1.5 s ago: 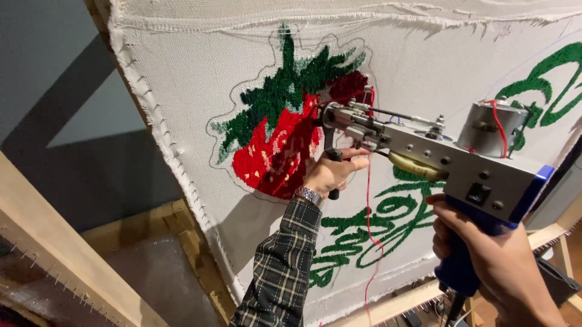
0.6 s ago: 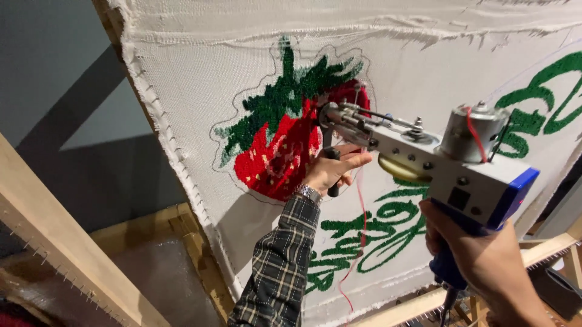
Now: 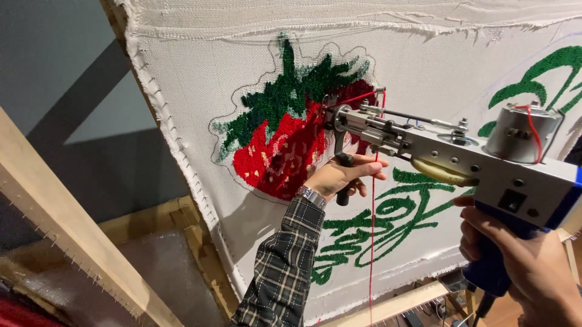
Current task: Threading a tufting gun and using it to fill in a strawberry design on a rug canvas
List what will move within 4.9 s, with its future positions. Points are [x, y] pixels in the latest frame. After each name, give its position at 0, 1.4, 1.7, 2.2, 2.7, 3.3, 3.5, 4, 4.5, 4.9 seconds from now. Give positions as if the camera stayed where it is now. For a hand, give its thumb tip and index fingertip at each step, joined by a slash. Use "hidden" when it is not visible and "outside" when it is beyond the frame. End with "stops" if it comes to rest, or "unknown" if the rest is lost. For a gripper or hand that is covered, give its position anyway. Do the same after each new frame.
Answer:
silver and blue tufting gun: [477, 171] [478, 210] [472, 210] [491, 220] [509, 214] [509, 217] [502, 216] [498, 212] [487, 211] [469, 216]
left hand: [377, 166]/[386, 165] [387, 207]/[392, 204] [383, 207]/[390, 204] [390, 211]/[392, 200] [326, 153]/[319, 146] [331, 162]/[318, 154] [325, 156]/[320, 152] [382, 212]/[384, 197] [391, 207]/[395, 202] [387, 212]/[388, 210]
right hand: [467, 210]/[454, 203] [473, 253]/[459, 245] [468, 252]/[454, 245] [484, 261]/[470, 251] [506, 260]/[486, 251] [504, 263]/[487, 255] [498, 262]/[482, 256] [490, 258]/[476, 249] [482, 258]/[467, 250] [466, 261]/[453, 252]

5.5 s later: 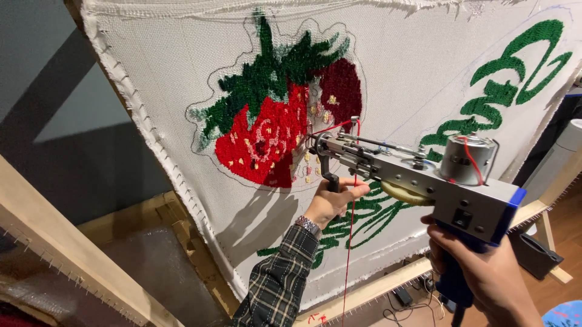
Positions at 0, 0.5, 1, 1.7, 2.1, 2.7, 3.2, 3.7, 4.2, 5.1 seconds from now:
silver and blue tufting gun: [432, 185] [400, 179] [395, 177] [399, 174] [401, 177] [400, 168] [399, 161] [401, 158] [408, 150] [482, 168]
left hand: [366, 187]/[366, 187] [349, 170]/[343, 169] [345, 166]/[341, 165] [342, 164]/[340, 162] [340, 169]/[335, 169] [335, 162]/[339, 157] [339, 155]/[342, 148] [343, 148]/[344, 147] [345, 140]/[345, 142] [381, 164]/[389, 164]
right hand: [432, 230]/[424, 222] [391, 217]/[391, 220] [386, 215]/[384, 213] [386, 208]/[383, 210] [381, 210]/[387, 219] [384, 205]/[383, 206] [387, 201]/[383, 200] [387, 194]/[388, 198] [396, 189]/[390, 188] [471, 212]/[454, 203]

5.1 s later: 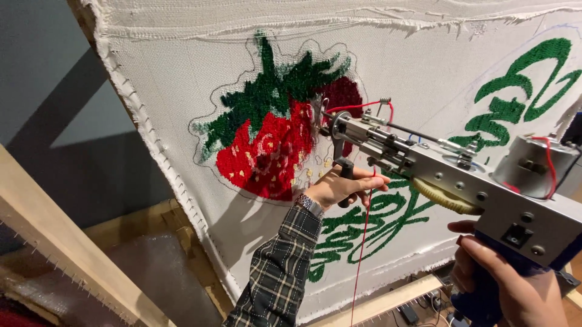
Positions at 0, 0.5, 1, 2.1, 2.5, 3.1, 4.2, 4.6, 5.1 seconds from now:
silver and blue tufting gun: [480, 191] [465, 209] [443, 216] [392, 196] [395, 194] [401, 186] [407, 172] [410, 169] [421, 169]
left hand: [380, 182]/[389, 182] [378, 206]/[386, 203] [371, 212]/[378, 208] [342, 181]/[344, 190] [346, 178]/[338, 190] [346, 170]/[349, 178] [346, 161]/[358, 161] [340, 162]/[356, 161] [356, 168]/[366, 168]
right hand: [467, 237]/[451, 226] [455, 258]/[442, 245] [435, 262]/[424, 252] [380, 236]/[377, 235] [385, 233]/[382, 227] [383, 220]/[382, 216] [389, 211]/[386, 209] [390, 206]/[387, 205] [405, 214]/[400, 210]

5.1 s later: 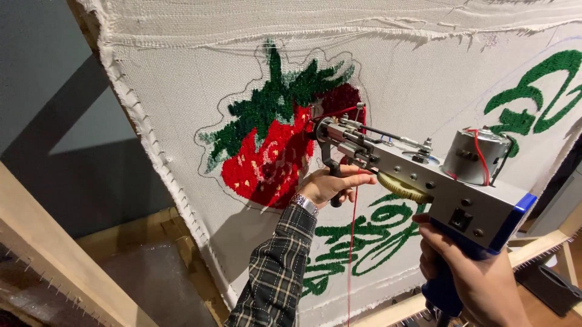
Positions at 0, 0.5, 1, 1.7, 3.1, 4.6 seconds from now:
silver and blue tufting gun: [436, 183] [502, 204] [479, 202] [439, 184] [513, 209] [473, 220]
left hand: [366, 179]/[376, 178] [397, 190]/[404, 189] [389, 196]/[398, 195] [375, 178]/[380, 186] [398, 191]/[407, 188] [388, 208]/[384, 201]
right hand: [423, 231]/[417, 226] [492, 255]/[472, 248] [472, 255]/[456, 247] [430, 234]/[419, 225] [499, 262]/[476, 251] [464, 271]/[450, 266]

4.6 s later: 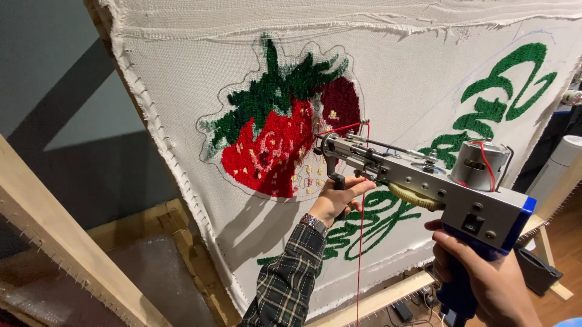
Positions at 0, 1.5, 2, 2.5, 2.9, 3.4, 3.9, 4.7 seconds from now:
silver and blue tufting gun: [446, 190] [399, 170] [401, 166] [405, 157] [406, 155] [411, 144] [421, 144] [470, 168]
left hand: [373, 184]/[370, 181] [348, 160]/[351, 160] [342, 159]/[355, 160] [343, 149]/[355, 153] [335, 158]/[351, 146] [348, 139]/[356, 139] [357, 143]/[362, 145] [377, 166]/[382, 165]
right hand: [437, 232]/[427, 230] [387, 205]/[386, 210] [393, 203]/[387, 201] [394, 194]/[387, 189] [394, 192]/[387, 191] [393, 180]/[397, 181] [406, 184]/[397, 178] [458, 214]/[442, 207]

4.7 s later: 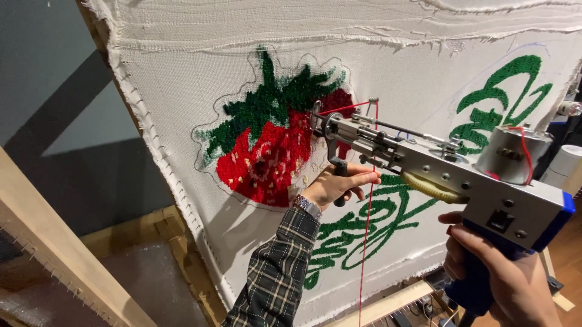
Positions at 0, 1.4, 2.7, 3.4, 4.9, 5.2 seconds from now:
silver and blue tufting gun: [466, 180] [419, 155] [441, 155] [489, 175] [470, 183] [460, 175]
left hand: [373, 177]/[379, 175] [361, 157]/[363, 155] [366, 160]/[375, 158] [387, 176]/[394, 174] [380, 189]/[384, 186] [377, 185]/[381, 186]
right hand: [454, 226]/[437, 219] [410, 197]/[411, 204] [431, 201]/[423, 198] [481, 224]/[459, 218] [466, 227]/[453, 228] [457, 221]/[447, 221]

